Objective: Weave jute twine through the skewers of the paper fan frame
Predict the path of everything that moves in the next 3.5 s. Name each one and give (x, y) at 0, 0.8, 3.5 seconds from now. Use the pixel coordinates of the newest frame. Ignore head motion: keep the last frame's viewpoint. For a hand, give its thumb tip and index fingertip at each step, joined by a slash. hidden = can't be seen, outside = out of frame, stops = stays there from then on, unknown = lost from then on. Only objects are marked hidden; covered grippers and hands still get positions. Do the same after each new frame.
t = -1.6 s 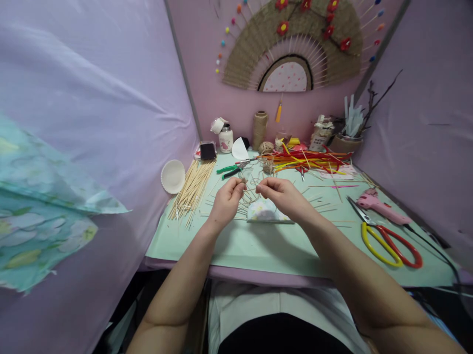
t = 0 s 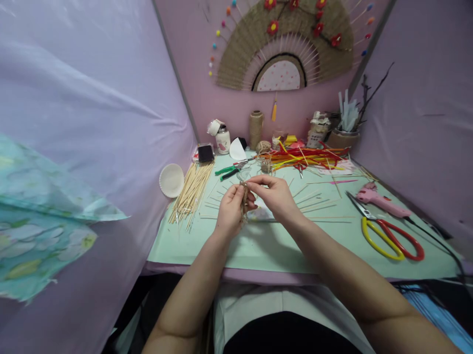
small bundle of jute twine strands: (245, 197) (244, 201) (198, 243)
red and yellow handled scissors: (384, 230) (384, 230) (334, 288)
long strand of jute twine: (246, 176) (247, 174) (240, 211)
left hand: (246, 184)/(248, 192) (250, 182)/(251, 187) (184, 238)/(200, 237)
right hand: (248, 184)/(246, 184) (249, 186)/(241, 186) (321, 300)/(298, 312)

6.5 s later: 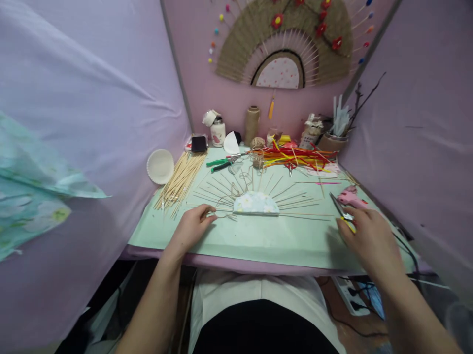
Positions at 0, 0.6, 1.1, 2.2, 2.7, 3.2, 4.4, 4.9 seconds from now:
small bundle of jute twine strands: (208, 213) hidden hidden hidden hidden (216, 190) (251, 229) (242, 257)
red and yellow handled scissors: (346, 218) (356, 229) stops
long strand of jute twine: (228, 205) (228, 205) (228, 205) (228, 205) (226, 180) (229, 183) stops
left hand: (217, 215)/(217, 212) (213, 217)/(218, 220) (202, 211)/(208, 213) (202, 207)/(207, 209) (202, 174)/(206, 174) (225, 188)/(227, 172) (254, 229)/(249, 242) (260, 237)/(257, 249)
right hand: (337, 216)/(337, 211) (222, 224)/(232, 220) (258, 233)/(259, 239) (243, 233)/(242, 238) unknown

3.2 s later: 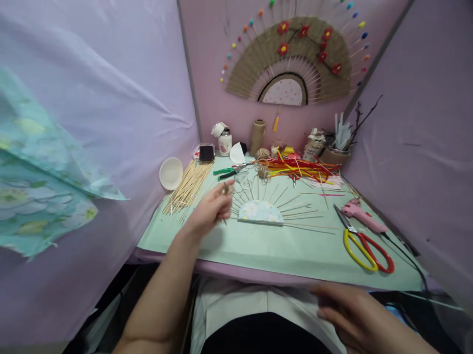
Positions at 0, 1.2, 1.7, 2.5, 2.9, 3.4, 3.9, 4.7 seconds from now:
small bundle of jute twine strands: (225, 197) (257, 236) (248, 263) (257, 225) (253, 227) (251, 226) (232, 226) (228, 234)
left hand: (234, 195)/(235, 180) (261, 236)/(256, 248) (267, 244)/(263, 255) (240, 221)/(257, 233) (242, 220)/(245, 212) (257, 234)/(263, 229) (249, 235)/(253, 237) (230, 237)/(235, 248)

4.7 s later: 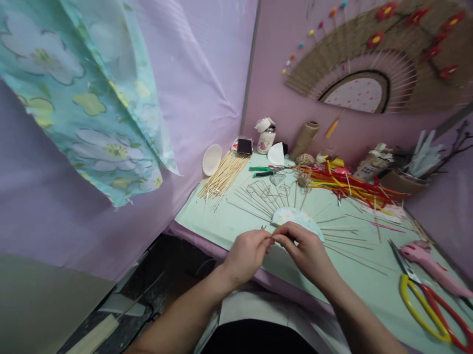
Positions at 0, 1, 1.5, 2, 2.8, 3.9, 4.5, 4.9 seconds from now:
small bundle of jute twine strands: (268, 235) (227, 202) (249, 200) (264, 199) (298, 242) (292, 228) (288, 207) (288, 205)
long strand of jute twine: (265, 193) (289, 175) (339, 179) (365, 193) (297, 207) hidden (306, 191) (304, 196)
paper fan frame with skewers: (296, 219) (296, 219) (296, 219) (296, 219) (309, 229) (313, 224) (333, 228) (333, 228)
left hand: (270, 239)/(273, 251) (230, 199)/(231, 209) (253, 195)/(251, 205) (271, 197)/(267, 207) (293, 246)/(297, 247) (292, 229)/(299, 233) (298, 194)/(294, 201) (291, 192)/(289, 196)
right hand: (275, 232)/(275, 237) (314, 149)/(319, 148) (381, 149)/(386, 147) (468, 145)/(471, 145) (303, 215)/(304, 209) unknown

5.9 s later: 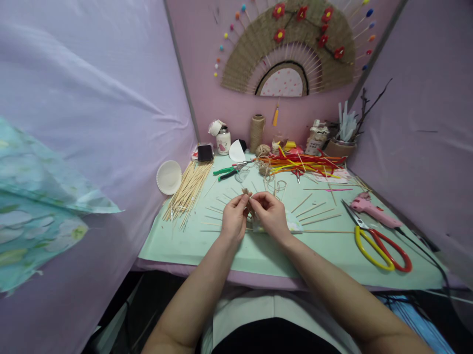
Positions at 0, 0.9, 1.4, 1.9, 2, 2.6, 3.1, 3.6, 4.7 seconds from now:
small bundle of jute twine strands: (248, 204) (252, 205) stops
left hand: (250, 194)/(251, 195) (254, 197)/(257, 200) (254, 200)/(257, 204) (255, 201)/(259, 207) (256, 201)/(259, 207) (256, 199)/(257, 207) (256, 200)/(259, 203) (257, 199)/(260, 203) (256, 198)/(256, 197)

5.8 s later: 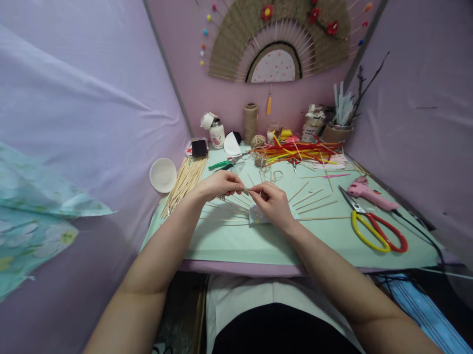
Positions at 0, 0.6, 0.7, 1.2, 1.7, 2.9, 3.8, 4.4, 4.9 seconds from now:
small bundle of jute twine strands: (236, 192) (238, 193) (238, 193) (239, 190) (239, 191) (236, 186) (224, 184) stops
long strand of jute twine: (265, 179) (265, 179) (265, 180) (264, 179) (263, 179) (262, 178) (255, 172) (256, 174) (245, 174)
left hand: (246, 189)/(243, 191) (248, 188)/(245, 193) (249, 188)/(245, 193) (244, 186)/(245, 189) (248, 187)/(247, 189) (241, 181)/(241, 183) (229, 179)/(229, 181) (228, 178)/(229, 178) (228, 177)/(230, 176)
right hand: (251, 192)/(250, 194) (252, 192)/(251, 195) (252, 192)/(251, 196) (254, 192)/(252, 193) (258, 188)/(257, 190) (255, 189)/(255, 189) (263, 172)/(264, 176) (263, 179)/(264, 182) (241, 181)/(241, 182)

